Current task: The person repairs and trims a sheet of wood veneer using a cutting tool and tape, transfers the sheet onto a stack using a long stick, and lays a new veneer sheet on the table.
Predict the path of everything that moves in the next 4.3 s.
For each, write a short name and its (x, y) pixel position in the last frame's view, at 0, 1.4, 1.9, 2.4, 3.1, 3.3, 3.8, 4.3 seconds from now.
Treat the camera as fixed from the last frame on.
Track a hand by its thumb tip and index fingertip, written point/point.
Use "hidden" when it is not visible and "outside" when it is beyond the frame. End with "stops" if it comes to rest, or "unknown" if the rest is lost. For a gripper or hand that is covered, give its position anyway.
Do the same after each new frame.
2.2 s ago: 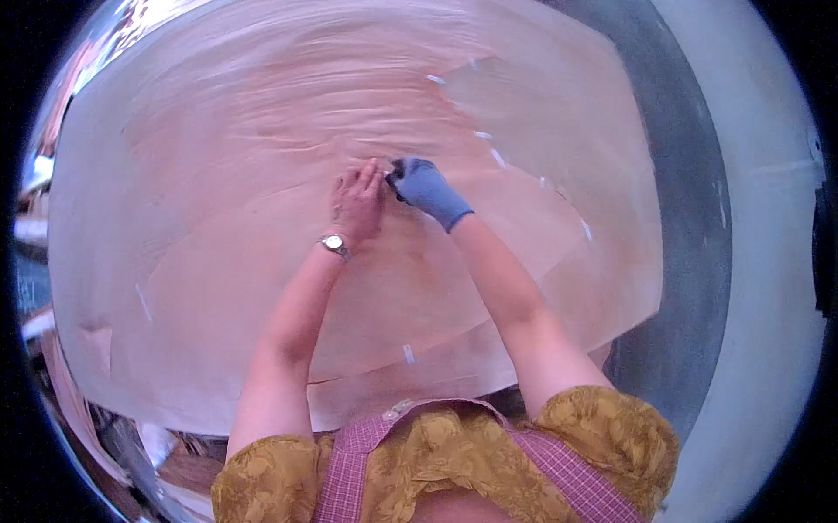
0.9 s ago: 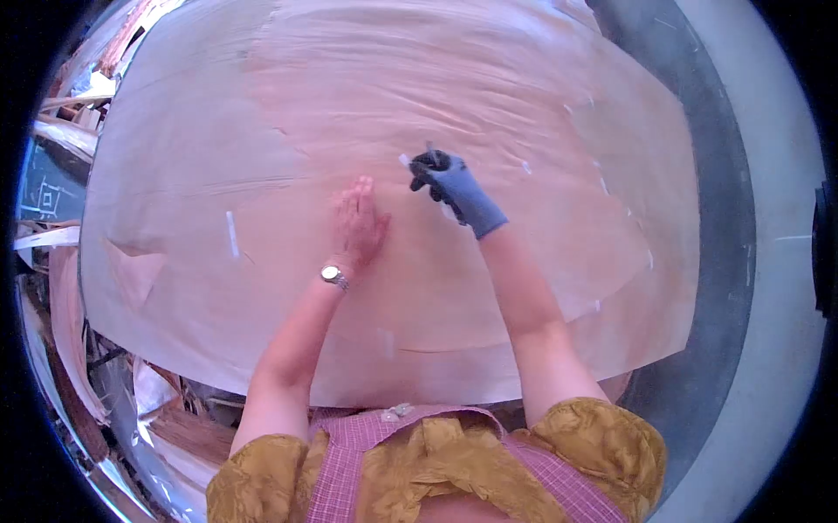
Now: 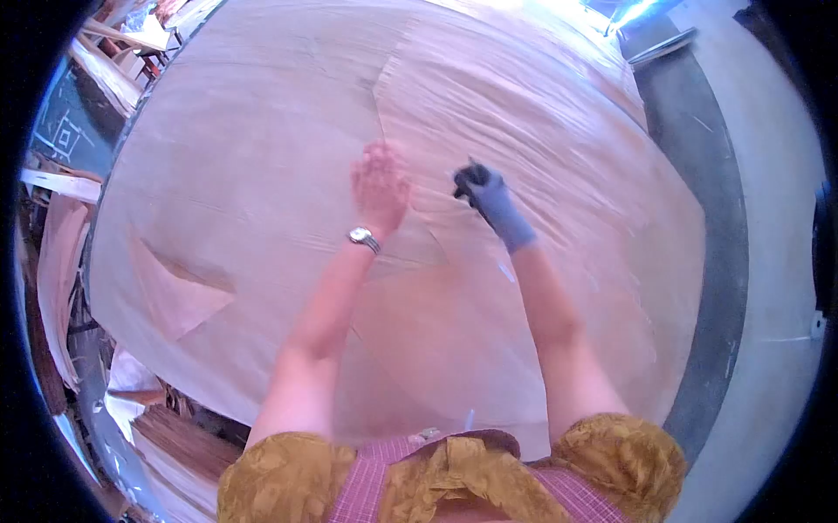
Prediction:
metal cutting knife: (475, 178) (435, 180) (461, 238) (559, 320) (600, 407) (599, 406) (597, 411) (580, 446)
large patched veneer sheet: (426, 209) (426, 209) (426, 209) (426, 209) (426, 209) (508, 285) (506, 283) (494, 300)
short white tape strip: hidden (422, 174) (398, 194) stops
left hand: (400, 179)/(392, 146) (413, 211)/(409, 191) (411, 242)/(408, 220) (429, 291)/(433, 253) (344, 378)/(331, 356) (352, 370)/(338, 350) (352, 376)/(336, 356) (359, 433)/(340, 415)
right hand: (459, 176)/(459, 181) (431, 188)/(440, 183) (443, 251)/(465, 238) (551, 321)/(560, 308) (592, 411)/(603, 400) (592, 407)/(605, 397) (588, 413)/(600, 401) (574, 446)/(583, 436)

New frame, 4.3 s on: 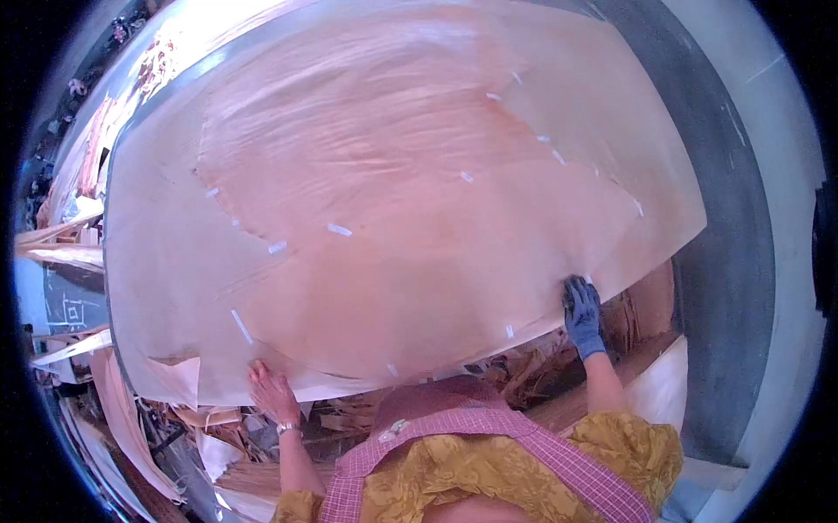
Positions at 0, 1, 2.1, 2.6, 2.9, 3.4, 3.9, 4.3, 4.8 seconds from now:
metal cutting knife: (575, 295) (519, 196) (331, 137) (193, 170) (199, 177) (207, 170) (208, 160) (221, 172) (296, 106)
large patched veneer sheet: (393, 196) (382, 176) (395, 255) stops
left hand: (282, 374)/(256, 362) (334, 271)/(312, 242) (227, 191)/(203, 182) (216, 193)/(200, 185) (214, 192)/(201, 186) (218, 191)/(197, 187) (211, 195)/(186, 188) (220, 197)/(196, 184) (248, 156)/(228, 152)
right hand: (567, 300)/(571, 281) (504, 203)/(500, 182) (325, 147)/(320, 136) (194, 174)/(195, 170) (200, 178)/(197, 179) (209, 171)/(205, 173) (209, 168)/(207, 168) (220, 184)/(221, 181) (284, 117)/(288, 115)

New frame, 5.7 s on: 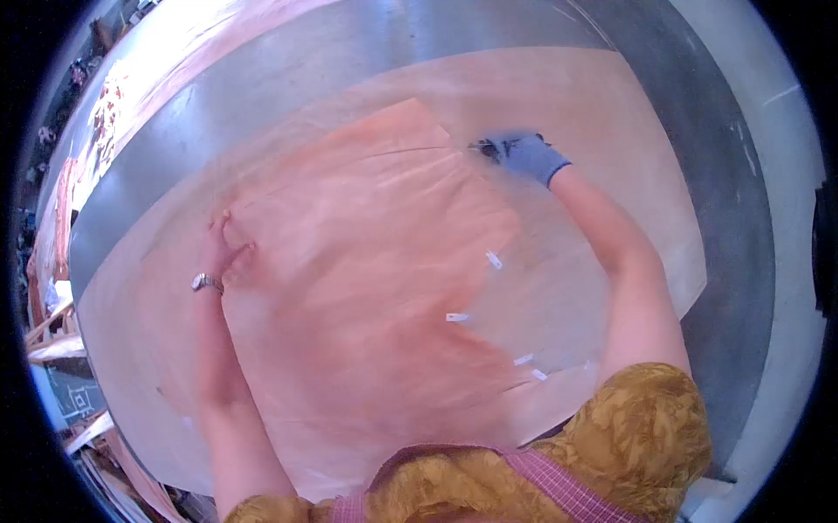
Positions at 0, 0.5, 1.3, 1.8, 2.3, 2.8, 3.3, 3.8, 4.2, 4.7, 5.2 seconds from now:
metal cutting knife: (500, 145) (437, 154) (454, 212) (540, 245) (502, 206) (495, 217) (504, 198) (504, 190) (522, 300) (535, 445) (175, 511)
long veneer strip with a flared end: (327, 146) (327, 146) (327, 146) (327, 146) (327, 146) (338, 144) (344, 151) (144, 239) (92, 412) (159, 474) hidden
small triangular veneer piece: hidden hidden hidden (481, 205) (481, 205) (458, 187) (490, 168) (483, 165) (496, 258) (513, 431) hidden
left hand: (247, 245)/(225, 213) (367, 251)/(344, 222) (436, 241)/(408, 212) (437, 241)/(431, 213) (432, 237)/(414, 207) (367, 135)/(359, 111) (373, 141)/(375, 128) (56, 247)/(52, 227) unknown
right hand: (489, 148)/(491, 143) (438, 166)/(438, 162) (455, 221)/(445, 210) (543, 251)/(540, 242) (501, 203)/(493, 187) (491, 217)/(486, 192) (506, 197)/(508, 176) (502, 188)/(505, 172) (516, 294)/(516, 294) (525, 449)/(544, 434) (180, 519)/(151, 492)

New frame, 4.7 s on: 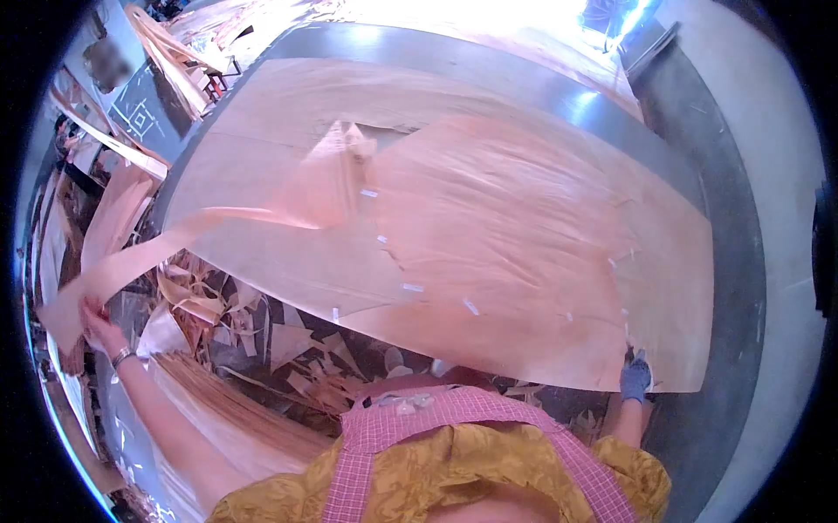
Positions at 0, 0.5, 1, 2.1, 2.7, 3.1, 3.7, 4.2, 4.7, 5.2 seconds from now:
metal cutting knife: (631, 357) (366, 207) (425, 54) (452, 60) (453, 88) (415, 130) (433, 127) (446, 105) (511, 112) (485, 124)
long veneer strip with a flared end: (223, 216) (261, 145) outside (414, 83) (418, 59) (382, 107) (359, 119) (360, 108) (337, 115) (350, 130)
left hand: (82, 303)/(86, 297) (117, 40)/(128, 25) outside (383, 155)/(374, 132) (404, 149)/(397, 134) (371, 106)/(378, 112) (330, 120)/(340, 123) (312, 118)/(323, 120) (241, 129)/(248, 127) (311, 96)/(319, 111)
right hand: (628, 354)/(637, 352) (342, 222)/(373, 166) (402, 49)/(412, 47) (441, 64)/(452, 72) (454, 64)/(455, 74) (396, 127)/(404, 136) (431, 132)/(433, 125) (448, 105)/(454, 84) (502, 110)/(511, 110) (481, 129)/(491, 126)

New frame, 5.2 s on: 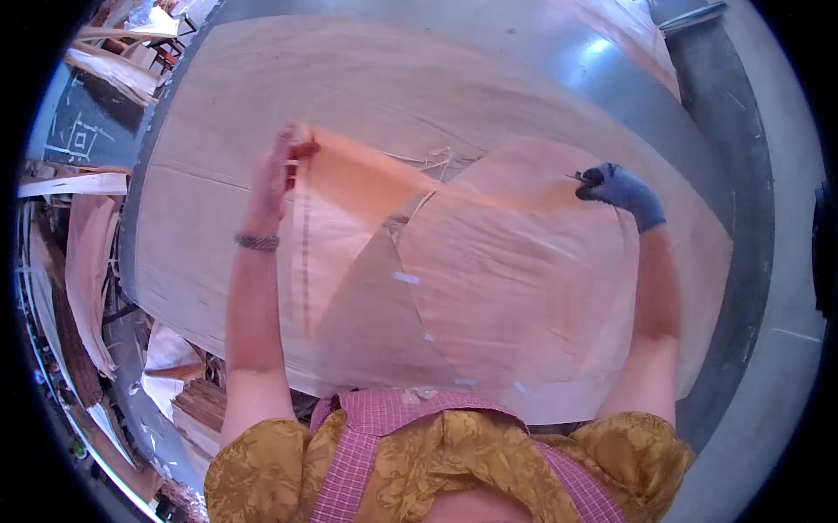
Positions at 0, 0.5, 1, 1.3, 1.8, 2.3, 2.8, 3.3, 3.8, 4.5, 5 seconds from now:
metal cutting knife: (585, 179) (574, 138) (565, 124) (560, 128) (590, 110) (379, 198) (359, 211) (379, 214) (432, 230) (371, 177) (372, 167)
long veneer strip with a flared end: (373, 186) (396, 170) (401, 175) (400, 177) (400, 175) (386, 178) stops
left hand: (289, 132)/(309, 147) (339, 169)/(326, 153) (344, 178)/(321, 140) (349, 182)/(323, 140) (351, 179)/(329, 131) (342, 190)/(344, 161) (344, 222)/(348, 160) (347, 222)/(346, 161) (345, 222)/(345, 160) (356, 215)/(350, 164) (358, 205)/(348, 162)
right hand: (582, 193)/(590, 181) (567, 152)/(577, 148) (562, 136)/(571, 127) (562, 141)/(571, 131) (578, 123)/(588, 107) (391, 210)/(398, 202) (369, 214)/(370, 207) (392, 220)/(394, 214) (445, 236)/(447, 229) (372, 188)/(365, 185) (374, 175)/(367, 177)

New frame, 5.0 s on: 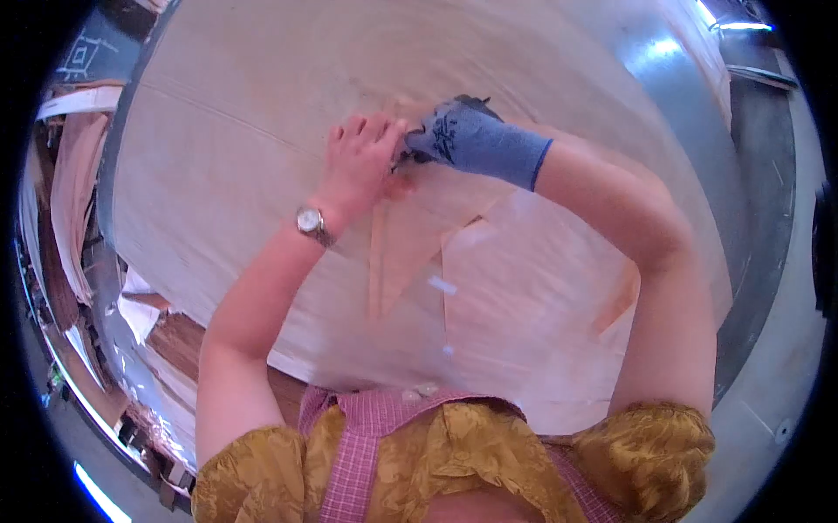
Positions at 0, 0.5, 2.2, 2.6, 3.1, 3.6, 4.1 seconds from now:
metal cutting knife: (429, 140) (487, 111) (701, 218) (586, 471) (488, 293) (463, 224) (461, 221)
narrow veneer offcut: hidden hidden (742, 267) (627, 436) (577, 500) hidden hidden
small veneer corner scrap: hidden hidden (411, 112) (411, 112) (411, 112) (419, 113) (353, 207)
left hand: (403, 190)/(402, 130) (398, 179)/(400, 122) (407, 180)/(448, 163) (405, 183)/(441, 159) (400, 192)/(428, 89) (408, 133)/(400, 98) (362, 232)/(359, 204)
right hand: (430, 152)/(420, 151) (492, 118)/(486, 107) (694, 216)/(691, 209) (593, 467)/(604, 465) (478, 297)/(499, 279) (446, 224)/(470, 197) (446, 224)/(469, 198)

